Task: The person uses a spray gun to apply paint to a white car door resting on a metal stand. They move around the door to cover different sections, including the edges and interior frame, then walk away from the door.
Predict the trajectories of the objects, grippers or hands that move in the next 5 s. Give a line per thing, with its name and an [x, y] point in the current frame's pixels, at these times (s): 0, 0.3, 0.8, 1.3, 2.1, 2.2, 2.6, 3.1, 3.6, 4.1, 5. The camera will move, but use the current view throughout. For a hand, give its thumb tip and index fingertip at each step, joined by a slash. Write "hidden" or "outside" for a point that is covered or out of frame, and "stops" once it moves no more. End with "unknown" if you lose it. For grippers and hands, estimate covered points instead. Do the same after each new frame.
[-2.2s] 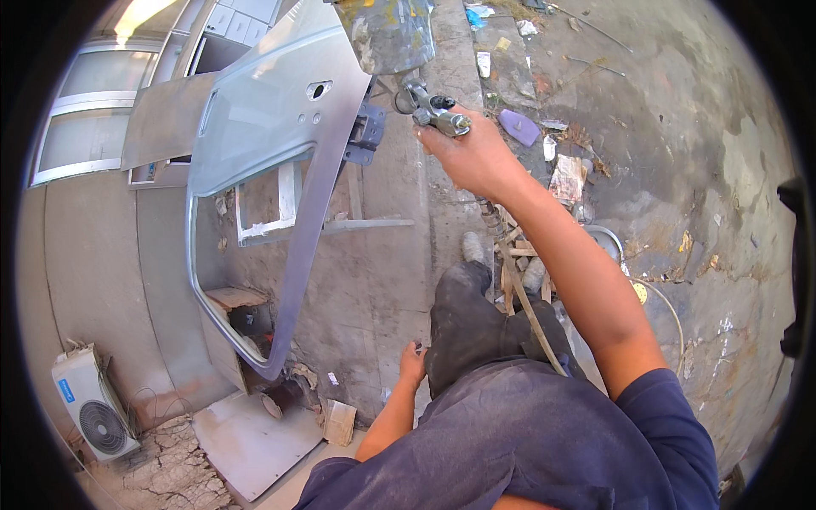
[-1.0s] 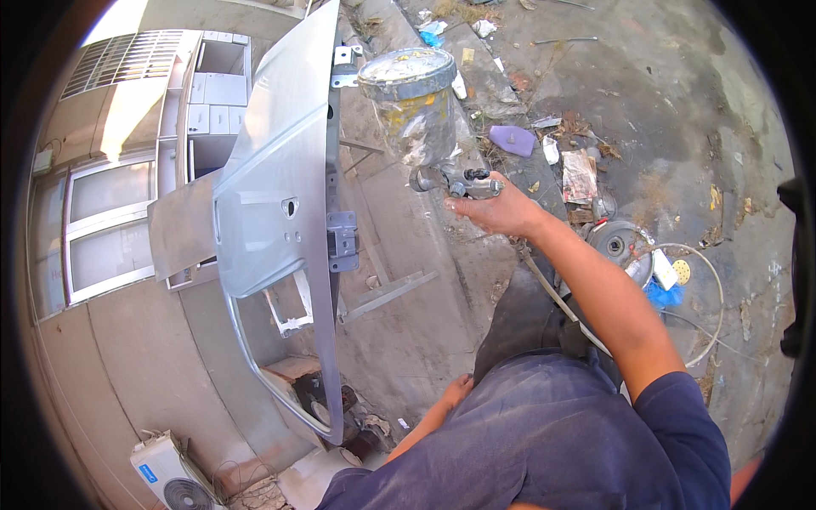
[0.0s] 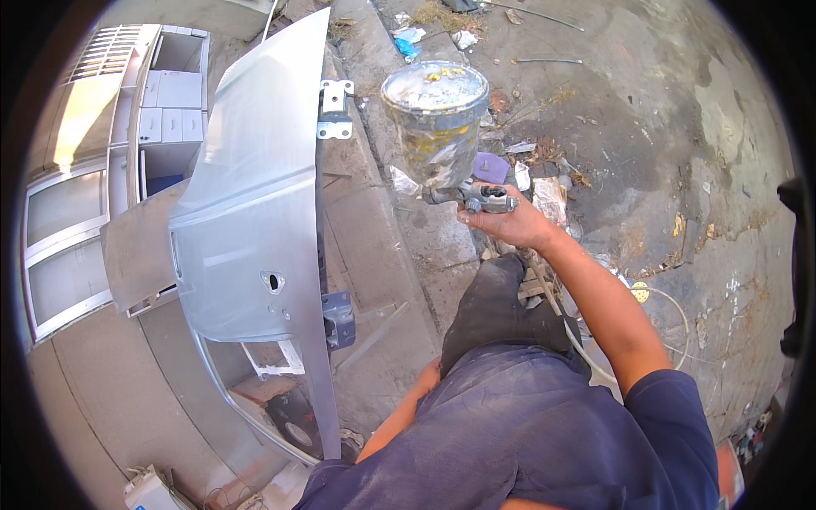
spray gun with paint-stained cup: [444, 153] outside [493, 85] [462, 73] [445, 227] [432, 236] [421, 85] [402, 250] [425, 290] [404, 90] [396, 106]
beige air hose: [561, 319] [593, 229] [561, 154] [539, 116] [483, 138] [478, 141] [459, 149] [460, 151] [461, 152] stops
left hand: [447, 364]/[449, 359] [463, 335]/[465, 329] [503, 317]/[504, 320] [559, 286]/[550, 302] [539, 282]/[531, 308] [538, 282]/[528, 308] [530, 275]/[521, 285] [532, 289]/[532, 298] [535, 295]/[537, 304] [537, 298]/[539, 306] [539, 301]/[539, 310]
right hand: [461, 220]/[462, 213] [520, 66]/[514, 59] [490, 76]/[470, 45] [437, 90]/[421, 71] [420, 201]/[407, 202] [417, 202]/[405, 204] [404, 134]/[395, 122] [412, 223]/[408, 220] [424, 253]/[416, 253] [401, 137]/[396, 131] [401, 151]/[398, 147]

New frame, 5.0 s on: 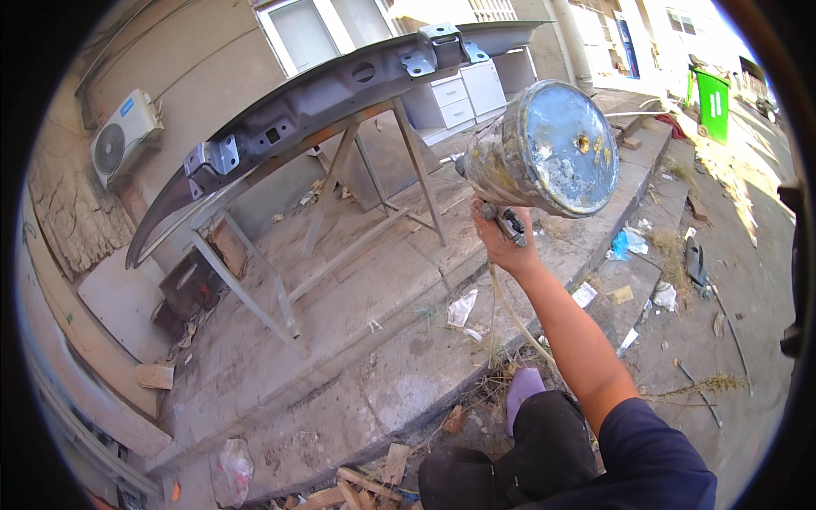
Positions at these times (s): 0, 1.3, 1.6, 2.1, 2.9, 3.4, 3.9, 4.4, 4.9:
spray gun with paint-stained cup: [529, 163] [624, 30] [633, 39] [617, 38] [472, 2] outside [496, 47] [584, 113] [449, 183]
beige air hose: [516, 319] [650, 343] [646, 352] [640, 356] [641, 347] [662, 341] [608, 377] [555, 345] hidden
right hand: [476, 211]/[478, 203] [608, 63]/[606, 78] [611, 68]/[610, 81] [600, 77]/[591, 89] [473, 33]/[489, 62] outside/[559, 23] [520, 105]/[509, 125] [533, 180]/[533, 184] [416, 255]/[415, 236]

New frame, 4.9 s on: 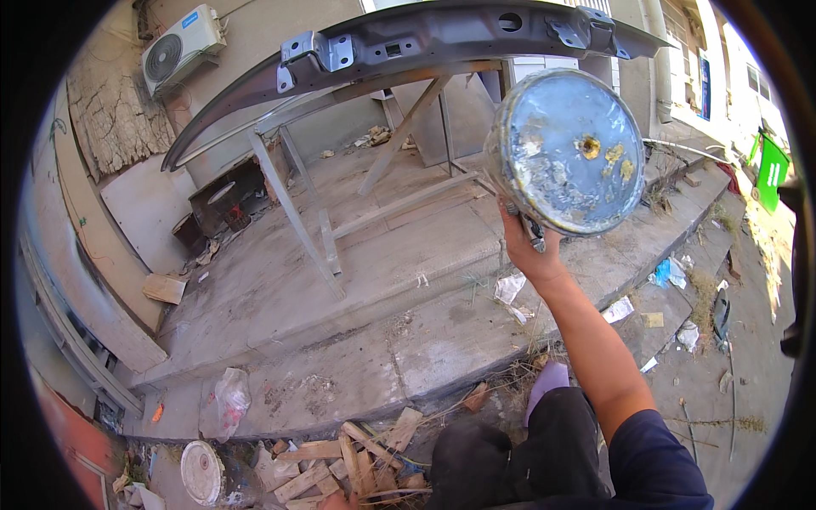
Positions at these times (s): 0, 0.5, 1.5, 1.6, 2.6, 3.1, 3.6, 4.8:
spray gun with paint-stained cup: [555, 159] [314, 206] [505, 204] [475, 212] [559, 169] [660, 178] [673, 157] [735, 156]
beige air hose: hidden hidden hidden hidden hidden [590, 287] [622, 296] [637, 294]
left hand: [355, 494]/[344, 499] [345, 496]/[338, 500] [341, 502]/[332, 508] [341, 501]/[332, 507] outside/[323, 509] [334, 507]/[323, 506] [335, 502]/[324, 500] [334, 497]/[324, 497]
right hand: [501, 219]/[507, 200] [379, 229]/[380, 204] [499, 213]/[518, 197] [490, 213]/[506, 198] [542, 200]/[556, 184] [602, 184]/[602, 176] [628, 176]/[629, 168] [703, 152]/[695, 152]

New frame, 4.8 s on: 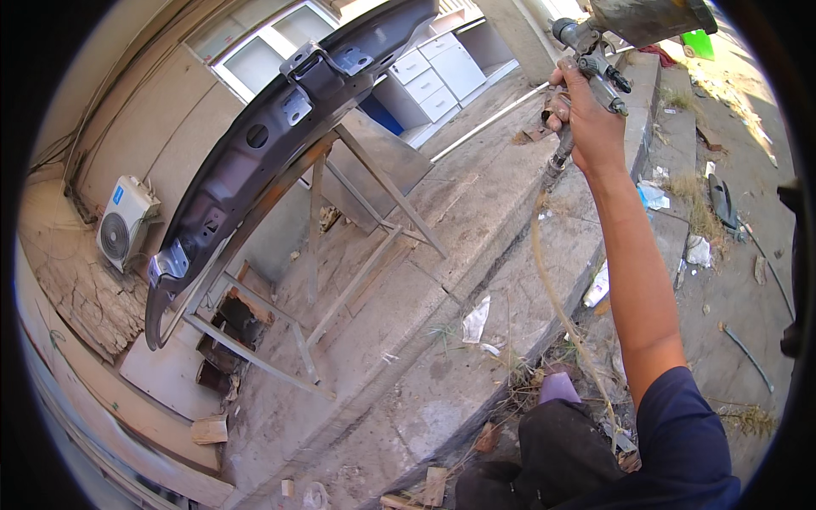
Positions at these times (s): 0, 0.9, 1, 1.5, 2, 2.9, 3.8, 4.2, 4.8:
spray gun with paint-stained cup: [609, 32] [568, 41] [585, 43] [509, 99] [518, 89] [451, 137] [417, 167] [303, 268] [274, 277]
beige air hose: [561, 312] [566, 322] [565, 323] [555, 333] [521, 344] [468, 348] [445, 348] [377, 362] outside
right hand: [562, 66]/[554, 74] [531, 87]/[527, 101] [540, 88]/[536, 103] [485, 161]/[478, 166] [484, 131]/[483, 143] [431, 161]/[431, 170] [393, 204]/[395, 209] [303, 309]/[309, 300] [298, 302]/[287, 292]

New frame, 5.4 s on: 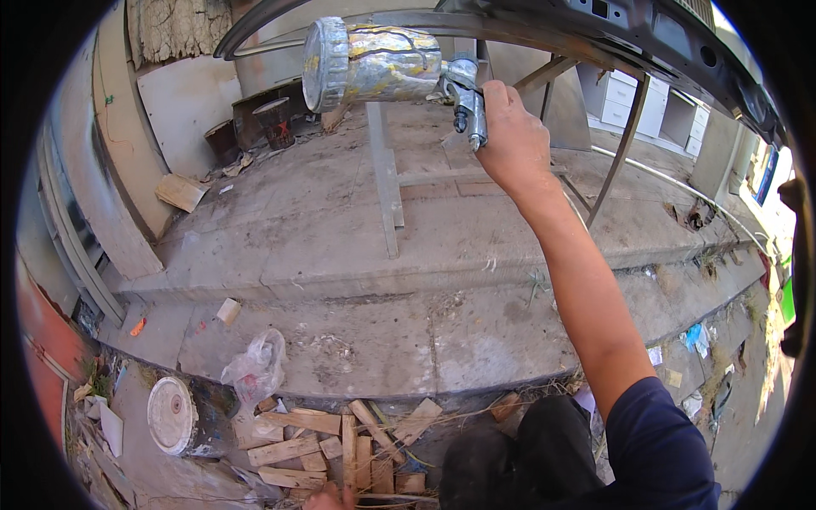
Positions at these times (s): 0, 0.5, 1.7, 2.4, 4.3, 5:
spray gun with paint-stained cup: [408, 70] [417, 86] [469, 215] [624, 328] hidden hidden
beige air hose: [402, 499] [384, 499] [624, 305] outside outside hidden
left hand: [351, 488]/[340, 498] [351, 487]/[344, 499] [352, 485]/[340, 493] [344, 483]/[333, 491] outside unknown
right hand: [487, 129]/[491, 100] [479, 131]/[485, 107] [537, 208]/[541, 180] [590, 354]/[603, 326] unknown

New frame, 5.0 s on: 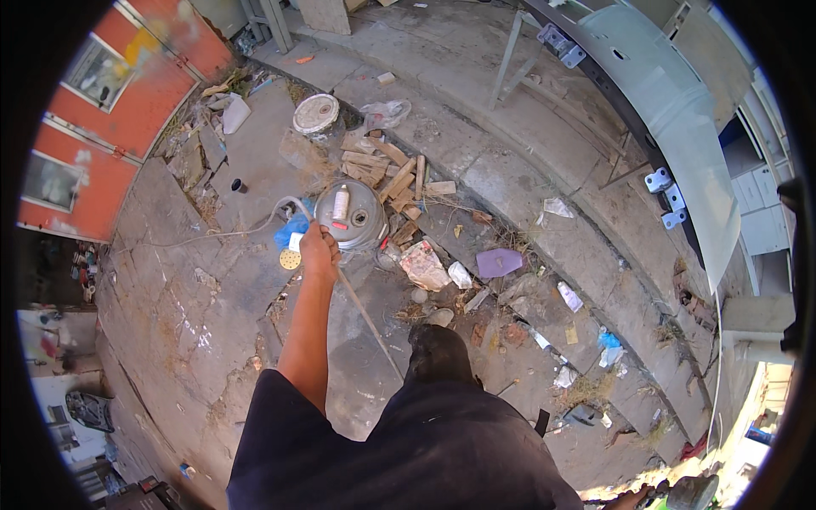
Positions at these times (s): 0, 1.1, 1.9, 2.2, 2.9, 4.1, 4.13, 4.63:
spray gun with paint-stained cup: [682, 495] [701, 351] [667, 391] [615, 383] [345, 365] [133, 255] [132, 256] [103, 252]
beige air hose: [357, 303] outside outside outside [269, 461] [126, 320] [124, 318] [99, 287]
left hand: [316, 221]/[324, 230] outside outside outside [347, 490]/[354, 490] [126, 387]/[131, 386] [123, 383]/[128, 383] [86, 349]/[90, 347]
right hand: [638, 488]/[644, 482] [662, 376]/[660, 364] [635, 418]/[637, 407] [594, 417]/[594, 408] [369, 397]/[361, 387] [138, 276]/[138, 267] [136, 276]/[137, 267] [104, 264]/[105, 259]

